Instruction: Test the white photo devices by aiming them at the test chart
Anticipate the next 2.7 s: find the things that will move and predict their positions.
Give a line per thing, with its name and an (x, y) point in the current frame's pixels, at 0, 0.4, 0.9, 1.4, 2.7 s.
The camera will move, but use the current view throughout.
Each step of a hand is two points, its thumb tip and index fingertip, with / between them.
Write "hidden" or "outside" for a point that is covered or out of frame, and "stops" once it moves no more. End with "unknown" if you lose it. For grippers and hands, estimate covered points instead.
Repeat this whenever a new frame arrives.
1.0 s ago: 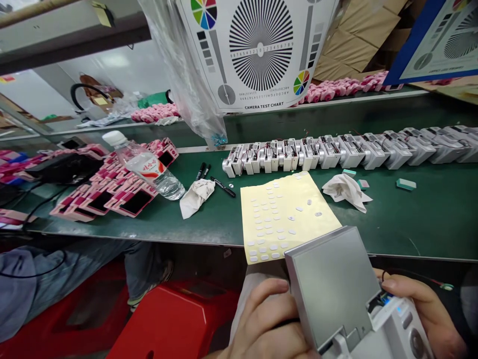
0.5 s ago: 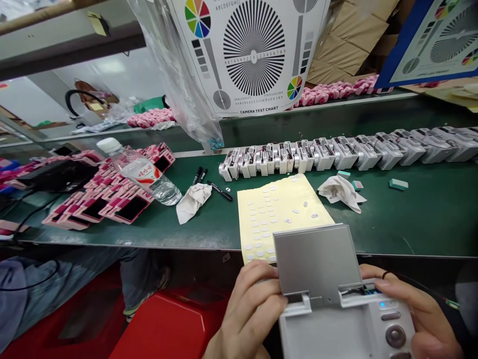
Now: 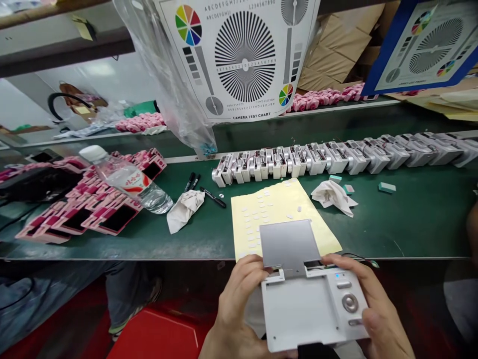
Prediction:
white flip-screen camera: (306, 294) (286, 237) (284, 221) (286, 223) (259, 220)
left hand: outside/(269, 273) (274, 263)/(263, 229) (274, 236)/(261, 218) (274, 243)/(262, 220) (258, 235)/(243, 216)
right hand: (364, 308)/(334, 263) (320, 254)/(312, 221) (312, 228)/(305, 207) (312, 226)/(306, 206) (314, 223)/(313, 227)

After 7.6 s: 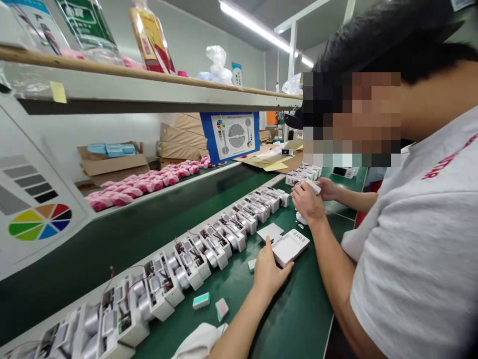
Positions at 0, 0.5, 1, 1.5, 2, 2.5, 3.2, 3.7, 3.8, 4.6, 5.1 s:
white flip-screen camera: (288, 244) (280, 246) (263, 257) (252, 265) (241, 263) stops
left hand: (289, 262)/(267, 235) (291, 261)/(268, 236) (284, 265)/(274, 244) (289, 269)/(287, 264) (299, 283)/(292, 278) (300, 283)/(293, 279) (302, 284)/(294, 280) (302, 284)/(295, 280) (302, 285)/(295, 280) (296, 284)/(289, 278) (293, 282)/(287, 277)
right hand: (301, 186)/(294, 189) (296, 186)/(292, 184) (290, 188)/(286, 187) (279, 203)/(276, 200) (265, 230)/(265, 234) (265, 218)/(265, 223) (267, 205)/(265, 211) (267, 206)/(266, 212) (266, 207)/(265, 213) (261, 214)/(259, 219) (259, 215)/(259, 218)

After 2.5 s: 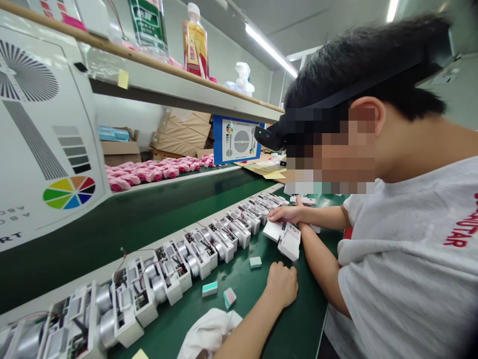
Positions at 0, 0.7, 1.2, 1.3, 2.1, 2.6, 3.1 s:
right hand: (269, 221)/(268, 225) (273, 209)/(270, 214) (272, 210)/(270, 215) (271, 211)/(269, 216) (265, 217)/(262, 221) (263, 217)/(262, 221) (263, 215)/(262, 217)

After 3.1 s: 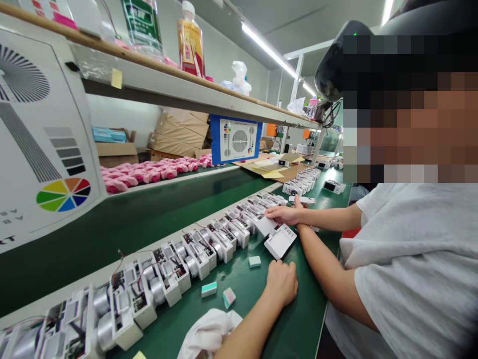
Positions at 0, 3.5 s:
right hand: (266, 214)/(265, 216) outside

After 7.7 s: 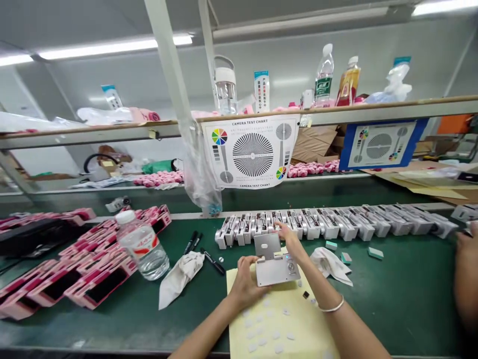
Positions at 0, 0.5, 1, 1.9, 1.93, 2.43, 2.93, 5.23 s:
white flip-screen camera: (275, 263) (267, 257) (264, 254) (266, 256) (267, 256) (268, 265) (268, 266) hidden
left hand: (269, 285)/(259, 261) (261, 270)/(243, 247) (257, 261)/(242, 249) (258, 268)/(247, 250) (257, 268)/(248, 251) (257, 278)/(256, 257) (260, 279)/(257, 256) unknown
right hand: (281, 224)/(270, 225) (292, 251)/(289, 241) (276, 250)/(277, 242) (278, 251)/(275, 236) (278, 251)/(274, 237) (275, 253)/(272, 251) (271, 258)/(272, 252) unknown

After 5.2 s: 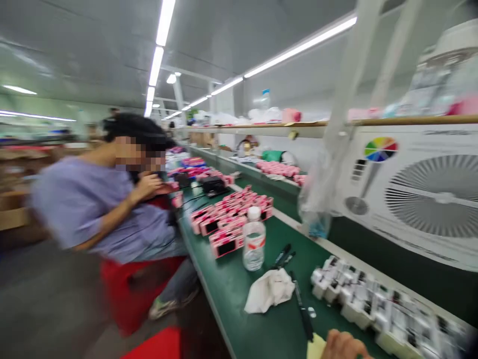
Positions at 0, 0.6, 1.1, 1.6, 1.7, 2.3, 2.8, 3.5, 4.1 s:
white flip-screen camera: (316, 270) (316, 270) (316, 270) (316, 270) (316, 270) (321, 265) (340, 279) outside outside

